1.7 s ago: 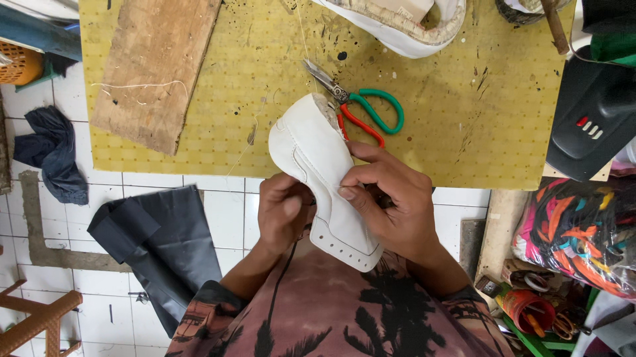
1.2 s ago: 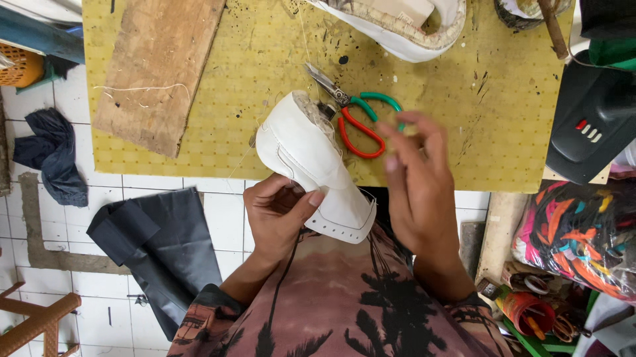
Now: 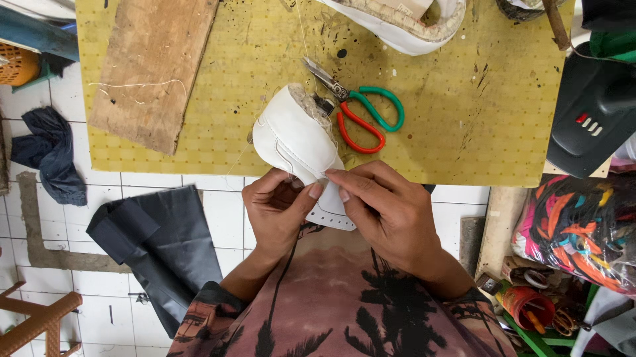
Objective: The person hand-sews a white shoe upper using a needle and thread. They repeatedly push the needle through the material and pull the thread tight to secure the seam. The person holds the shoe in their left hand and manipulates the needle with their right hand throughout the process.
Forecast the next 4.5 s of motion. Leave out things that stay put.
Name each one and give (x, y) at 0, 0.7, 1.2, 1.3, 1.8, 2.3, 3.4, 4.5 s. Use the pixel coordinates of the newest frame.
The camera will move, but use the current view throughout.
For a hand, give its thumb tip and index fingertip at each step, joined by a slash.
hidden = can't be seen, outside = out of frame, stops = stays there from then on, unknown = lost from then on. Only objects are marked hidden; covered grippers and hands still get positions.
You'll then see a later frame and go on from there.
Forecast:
white shoe upper: (306, 157) (308, 158) (311, 153) (313, 153) (322, 154) (319, 154) (306, 158) (298, 152)
needle with white thread: (326, 177) (328, 179) (332, 178) (334, 179) (345, 181) (344, 174) (327, 176) (343, 167)
left hand: (321, 185)/(307, 192) (322, 185)/(306, 194) (328, 184)/(312, 192) (331, 184)/(323, 182) (341, 187)/(336, 187) (310, 176)/(313, 168) (318, 179)/(318, 162) (321, 177)/(301, 142)
right hand: (345, 188)/(329, 172) (347, 190)/(331, 173) (351, 186)/(336, 171) (351, 187)/(337, 174) (351, 184)/(345, 181) (355, 175)/(350, 175) (338, 167)/(339, 177) (358, 168)/(354, 174)

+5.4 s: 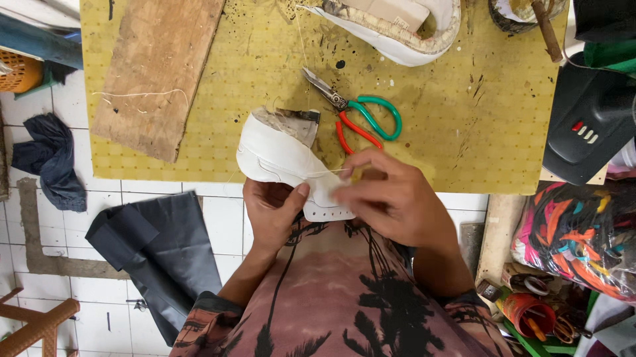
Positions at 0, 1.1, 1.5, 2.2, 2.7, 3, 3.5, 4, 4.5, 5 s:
white shoe upper: (294, 165) (314, 179) (324, 177) (315, 166) (313, 172) (313, 175) (309, 176) (307, 173) (299, 163) (298, 162)
needle with white thread: (330, 174) (411, 145) (388, 156) (339, 180) (339, 192) (342, 194) (336, 197) (333, 195) (324, 182) (325, 185)
left hand: (306, 185)/(284, 150) (314, 206)/(304, 157) (306, 201)/(287, 153) (326, 198)/(322, 179) (327, 204)/(322, 175) (319, 203)/(317, 180) (318, 203)/(304, 169) (335, 206)/(322, 181) (317, 190)/(303, 200) (320, 192)/(300, 207)
right hand: (344, 199)/(331, 200) (415, 139)/(404, 112) (341, 204)/(346, 152) (342, 182)/(341, 174) (341, 186)/(340, 189) (345, 184)/(338, 191) (343, 191)/(335, 198) (338, 194)/(335, 189) (346, 198)/(324, 173) (341, 191)/(327, 181)

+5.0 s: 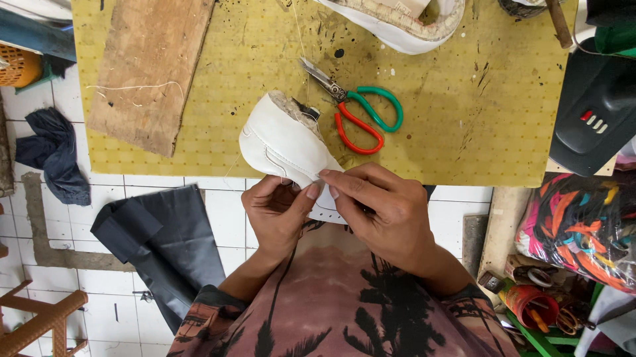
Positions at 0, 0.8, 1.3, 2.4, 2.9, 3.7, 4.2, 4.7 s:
white shoe upper: (294, 155) (293, 153) (295, 155) (318, 154) (314, 151) (309, 160) (305, 154) (294, 172)
needle with white thread: (321, 178) (320, 177) (320, 180) (349, 174) (345, 170) (336, 178) (331, 171) (322, 187)
left hand: (317, 185)/(297, 201) (317, 185)/(298, 200) (318, 188)/(303, 193) (310, 187)/(311, 185) (328, 175)/(305, 198) (319, 172)/(325, 157) (316, 173)/(317, 165) (306, 188)/(302, 162)
right hand: (338, 185)/(323, 174) (337, 183)/(322, 174) (338, 188)/(322, 176) (362, 171)/(355, 169) (350, 170)/(347, 167) (345, 178)/(341, 178) (338, 169)/(330, 169) (330, 185)/(319, 186)

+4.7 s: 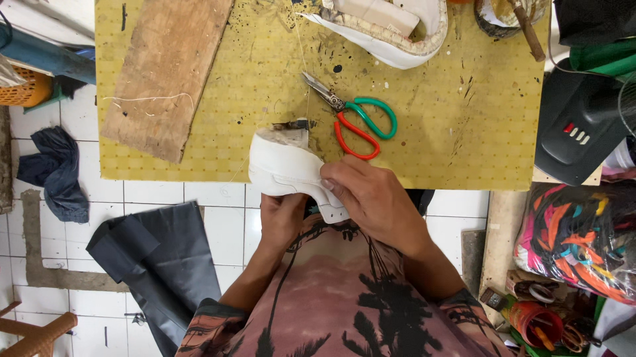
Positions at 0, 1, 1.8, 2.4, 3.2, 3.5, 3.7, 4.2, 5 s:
white shoe upper: (296, 171) (299, 144) (301, 145) (306, 144) (317, 151) (317, 147) (316, 149) (303, 151) (300, 159)
needle with white thread: (323, 181) (314, 164) (327, 150) (334, 137) (288, 170) (297, 167) (305, 165) (328, 157) (329, 168)
left hand: (306, 189)/(303, 164) (309, 166)/(274, 167) (315, 169)/(273, 164) (317, 166)/(279, 161) (270, 165)/(273, 183) (279, 164)/(296, 156) (322, 177)/(319, 171) (313, 182)/(308, 163) (303, 190)/(300, 166)
right hand: (330, 179)/(320, 181) (319, 169)/(319, 180) (337, 149)/(324, 145) (343, 130)/(342, 129) (335, 177)/(343, 141) (334, 164)/(339, 141) (334, 152)/(337, 137) (333, 150)/(329, 153) (331, 161)/(326, 165)

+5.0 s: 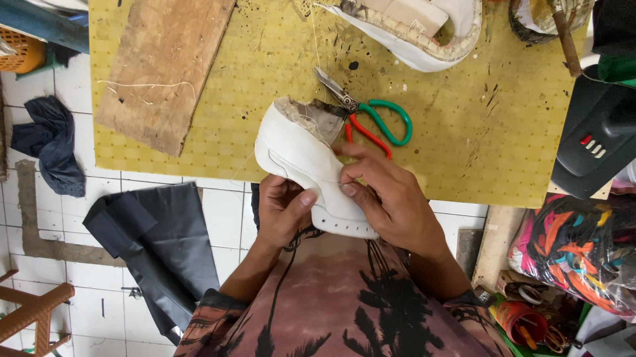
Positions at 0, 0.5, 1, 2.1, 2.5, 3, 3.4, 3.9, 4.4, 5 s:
white shoe upper: (309, 168) (310, 178) (311, 176) (304, 158) (294, 153) (295, 154) (295, 154) (297, 153) (304, 154) (319, 151)
needle with white thread: (341, 185) (337, 193) (336, 190) (350, 170) (315, 177) (317, 178) (318, 177) (320, 176) (327, 180) (339, 180)
left hand: (309, 196)/(307, 170) (308, 194)/(306, 176) (302, 191)/(296, 191) (309, 186)/(298, 168) (316, 183)/(302, 182) (321, 186)/(309, 172) (320, 186)/(308, 174) (322, 183)/(310, 176) (327, 182)/(316, 188) (337, 184)/(329, 193)
right hand: (344, 178)/(339, 182) (343, 186)/(335, 192) (344, 180)/(336, 189) (361, 172)/(343, 164) (328, 182)/(315, 170) (332, 179)/(316, 174) (331, 178)/(315, 177) (335, 176)/(318, 175) (340, 183)/(327, 182) (347, 180)/(340, 187)

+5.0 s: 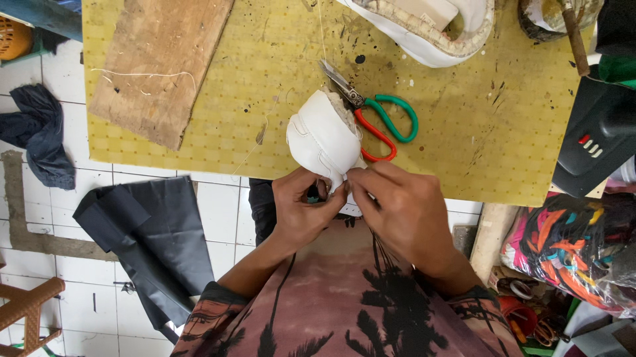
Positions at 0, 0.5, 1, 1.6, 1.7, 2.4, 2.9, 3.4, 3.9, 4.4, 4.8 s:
white shoe upper: (326, 147) (323, 143) (321, 151) (315, 152) (313, 151) (316, 155) (311, 154) (306, 150) (313, 158) (316, 173) (318, 169)
needle with white thread: (347, 177) (348, 165) (349, 173) (339, 170) (341, 168) (352, 171) (349, 192) (340, 157) (361, 150) (355, 157) (349, 163)
left hand: (342, 181)/(335, 189) (322, 169)/(328, 170) (326, 172)/(329, 159) (327, 173)/(326, 156) (322, 180)/(321, 160) (339, 183)/(304, 139) (330, 182)/(306, 149) (324, 176)/(304, 178) (322, 182)/(296, 184) (313, 195)/(290, 195) (249, 175)/(284, 146)
right hand: (355, 177)/(348, 184) (355, 166)/(348, 166) (357, 173)/(352, 175) (349, 167)/(345, 173) (348, 165)/(343, 170) (363, 171)/(363, 176) (364, 205)/(347, 193) (350, 167)/(338, 163) (389, 137)/(386, 138) (341, 182)/(344, 163) (342, 182)/(342, 160)

